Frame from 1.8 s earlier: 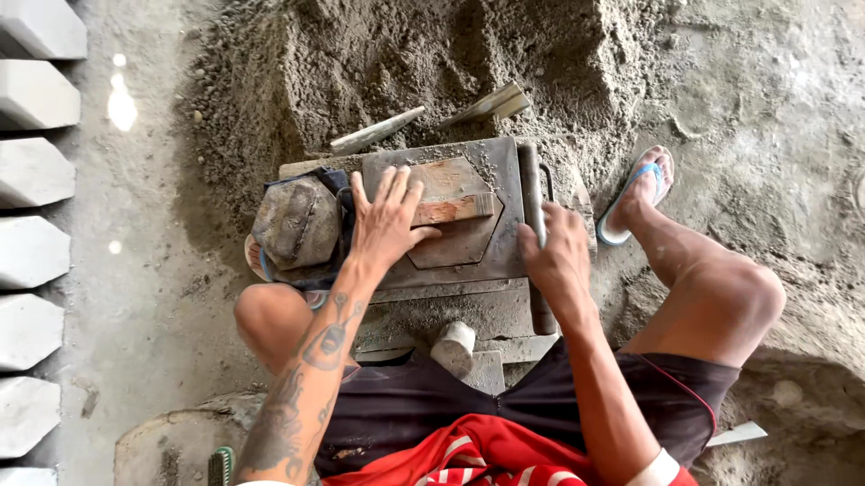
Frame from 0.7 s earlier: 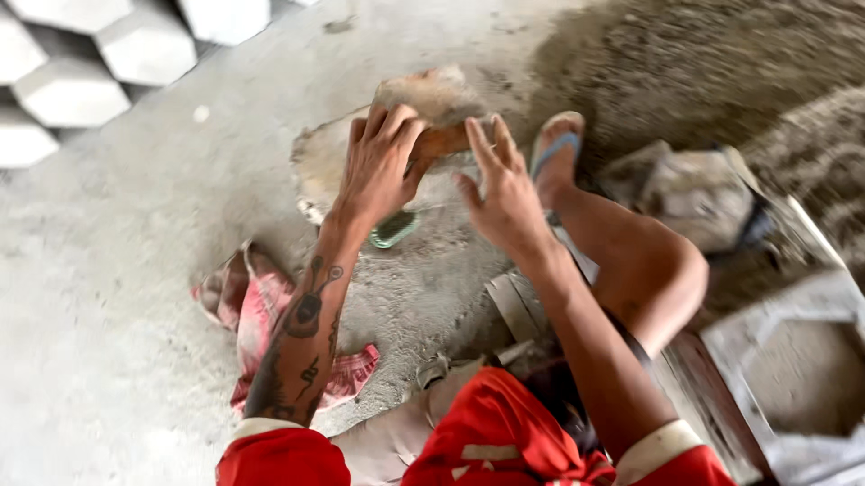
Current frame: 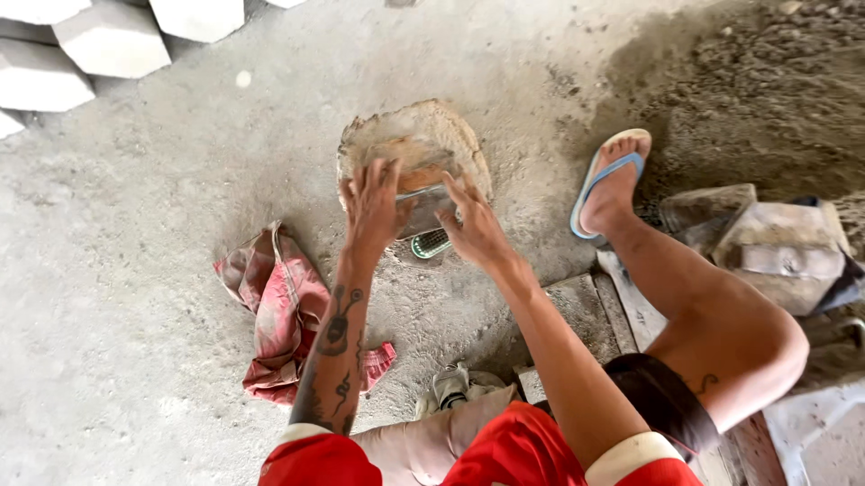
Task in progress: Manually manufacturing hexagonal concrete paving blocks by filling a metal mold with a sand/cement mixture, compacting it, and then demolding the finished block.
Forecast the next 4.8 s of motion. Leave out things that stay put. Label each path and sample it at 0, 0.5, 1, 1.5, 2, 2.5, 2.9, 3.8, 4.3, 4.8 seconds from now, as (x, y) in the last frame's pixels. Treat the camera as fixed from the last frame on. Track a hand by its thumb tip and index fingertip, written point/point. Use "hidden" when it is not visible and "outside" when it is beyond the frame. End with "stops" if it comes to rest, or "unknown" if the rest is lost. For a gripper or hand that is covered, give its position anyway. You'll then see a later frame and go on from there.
flat rectangular metal scraper: outside outside outside outside outside outside outside outside (835, 398) outside
left hand: (412, 192)/(401, 169) (468, 196)/(457, 175) outside outside outside outside outside outside outside outside
right hand: (438, 206)/(443, 169) (473, 211)/(467, 209) outside outside outside outside outside outside outside/(860, 440) outside

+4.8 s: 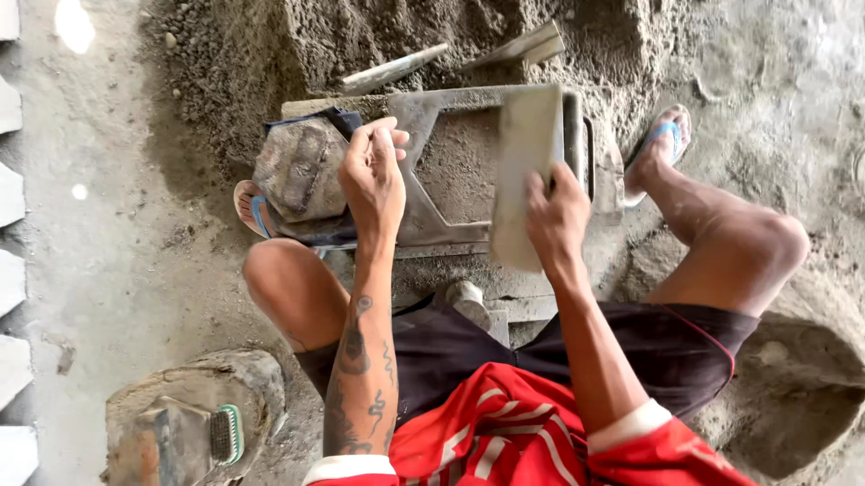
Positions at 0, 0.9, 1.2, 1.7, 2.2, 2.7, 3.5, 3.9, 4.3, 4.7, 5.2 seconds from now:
flat rectangular metal scraper: (527, 178) (776, 337) (517, 385) (534, 393) (643, 391) (809, 268) (615, 103) (517, 117) (504, 117) (502, 119) (435, 179)
left hand: (381, 133)/(395, 126) outside (738, 353)/(718, 336) (682, 372)/(669, 354) (715, 369)/(709, 355) (769, 234)/(785, 216) (428, 171)/(428, 138) (451, 233)/(440, 216) (455, 227)/(445, 213) (457, 217)/(446, 214) (392, 169)/(389, 154)
right hand: (530, 175)/(538, 196) (778, 355)/(776, 351) (524, 397)/(519, 390) (539, 377)/(533, 370) (641, 398)/(640, 392) (821, 290)/(825, 289) (599, 137)/(593, 135) (530, 154)/(530, 164) (520, 153)/(522, 165) (518, 154)/(522, 164) (445, 195)/(466, 210)

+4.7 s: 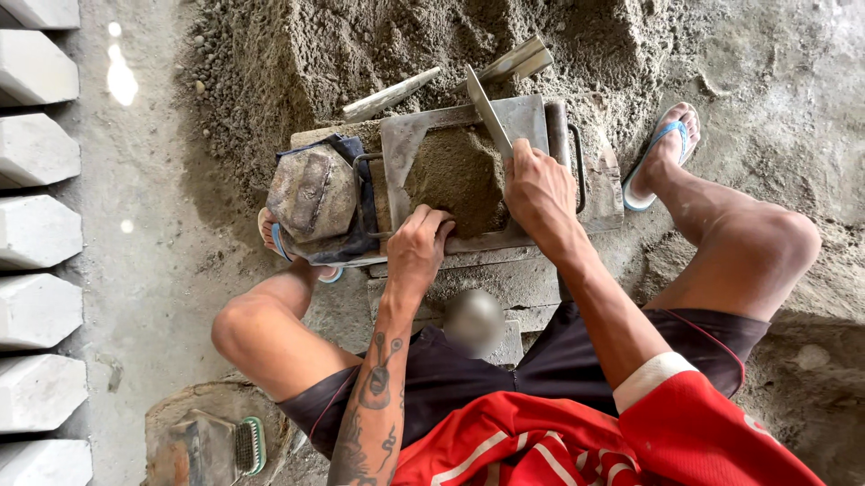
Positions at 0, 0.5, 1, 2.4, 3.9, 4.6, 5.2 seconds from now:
flat rectangular metal scraper: (495, 128) (435, 189) (475, 172) (550, 180) (548, 146) (563, 147) (493, 128)
left hand: (456, 224)/(446, 222) (386, 182)/(383, 168) (367, 177)/(369, 165) (468, 185)/(470, 183) (420, 166)/(424, 161) (423, 168)/(427, 164) (397, 164)/(402, 159)
right hand: (509, 160)/(515, 169) (442, 204)/(465, 217) (468, 197)/(490, 215) (554, 190)/(566, 212) (526, 165)/(555, 183) (547, 164)/(567, 189) (510, 143)/(507, 140)

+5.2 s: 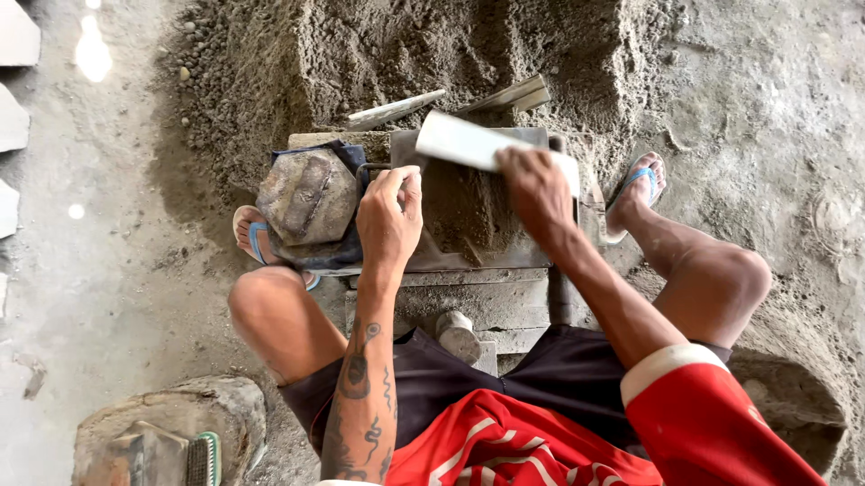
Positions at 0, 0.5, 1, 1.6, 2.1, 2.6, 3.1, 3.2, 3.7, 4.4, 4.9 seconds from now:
flat rectangular metal scraper: (496, 153) (427, 210) (584, 196) (490, 192) (481, 198) (480, 213) (798, 410) (761, 440) (733, 419) stops
left hand: (413, 174)/(416, 170) (364, 165)/(365, 150) (442, 177)/(430, 145) (444, 182)/(427, 147) (443, 183)/(425, 147) (498, 173)/(480, 132) (822, 367)/(814, 318) (760, 359)/(739, 329) (698, 342)/(662, 339) (702, 342)/(670, 347) (699, 342)/(667, 346)
right hand: (515, 168)/(511, 166) (451, 221)/(455, 232) (578, 199)/(585, 223) (508, 202)/(516, 223) (496, 214)/(507, 237) (502, 220)/(499, 237) (789, 430)/(777, 449) (739, 455)/(728, 463) (603, 409)/(602, 421) (599, 403)/(599, 403) (529, 401)/(528, 385)

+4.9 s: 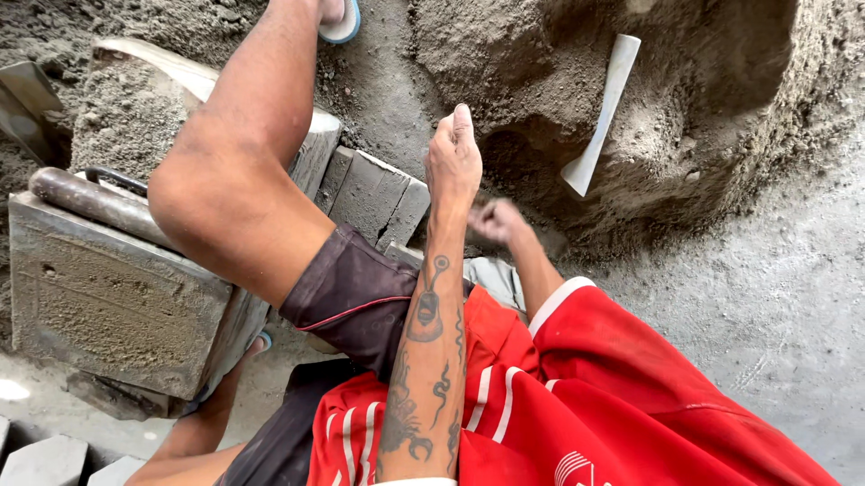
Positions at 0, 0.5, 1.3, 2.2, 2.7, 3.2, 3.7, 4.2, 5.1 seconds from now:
left hand: (461, 105)/(466, 118) (477, 107)/(477, 119) (496, 116)/(497, 114) outside outside stops
right hand: (484, 218)/(472, 204) (483, 187)/(480, 167) (542, 115)/(532, 122) outside (46, 284)/(42, 279) (53, 291)/(48, 280) (38, 276)/(52, 272) (31, 309)/(21, 299) (33, 294)/(41, 284)

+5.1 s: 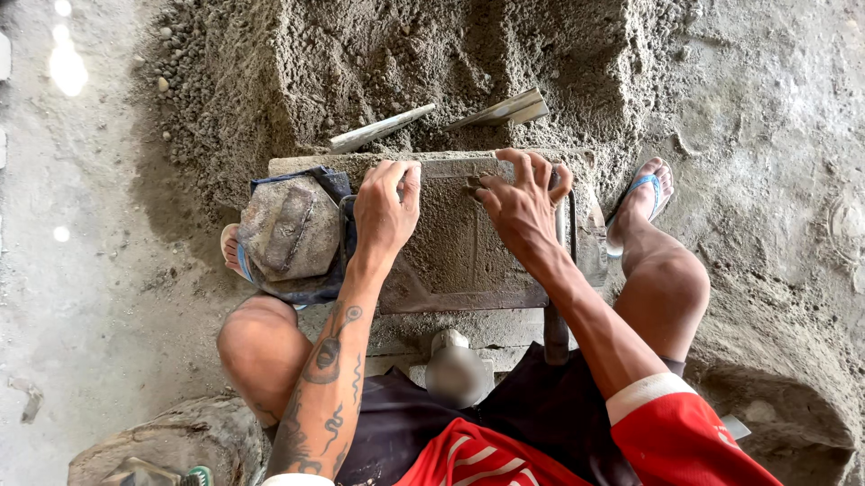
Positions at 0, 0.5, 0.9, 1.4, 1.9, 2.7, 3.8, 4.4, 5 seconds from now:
left hand: (412, 168)/(417, 168) (415, 169)/(418, 169) (412, 169)/(416, 168) (411, 169)/(414, 168) (412, 175)/(415, 175) (412, 174)/(415, 174) (414, 175)/(412, 164) (421, 236)/(399, 194) (476, 259)/(467, 218)
right hand: (484, 189)/(488, 189) (485, 185)/(489, 188) (486, 184)/(487, 185) (486, 187)/(506, 160) (461, 218)/(473, 170) (459, 224)/(475, 169) (463, 216)/(496, 159) (512, 229)/(532, 178) (521, 225)/(478, 196)

